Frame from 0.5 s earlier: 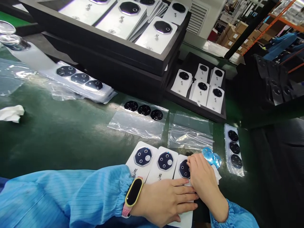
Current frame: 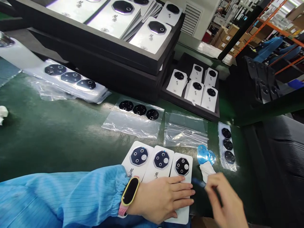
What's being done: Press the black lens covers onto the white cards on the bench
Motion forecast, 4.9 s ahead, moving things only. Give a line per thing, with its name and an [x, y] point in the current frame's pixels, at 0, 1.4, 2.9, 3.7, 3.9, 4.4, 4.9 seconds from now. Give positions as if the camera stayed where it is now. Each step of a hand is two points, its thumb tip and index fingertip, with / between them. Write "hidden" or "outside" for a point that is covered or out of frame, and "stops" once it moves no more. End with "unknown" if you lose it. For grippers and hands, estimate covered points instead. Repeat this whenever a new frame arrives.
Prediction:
blue protective lens film: [161, 160] [161, 160] [161, 160] [205, 160] [203, 161] [197, 156] hidden
left hand: [179, 219]/[193, 200] outside/[190, 211] [175, 227]/[186, 208] outside/[186, 207] outside/[186, 207] outside/[185, 207] [176, 227]/[186, 210]
right hand: [207, 178]/[204, 188] [169, 150]/[167, 154] [169, 157]/[162, 161] [209, 158]/[210, 164] [206, 156]/[208, 160] [197, 152]/[194, 152] [145, 146]/[142, 150]

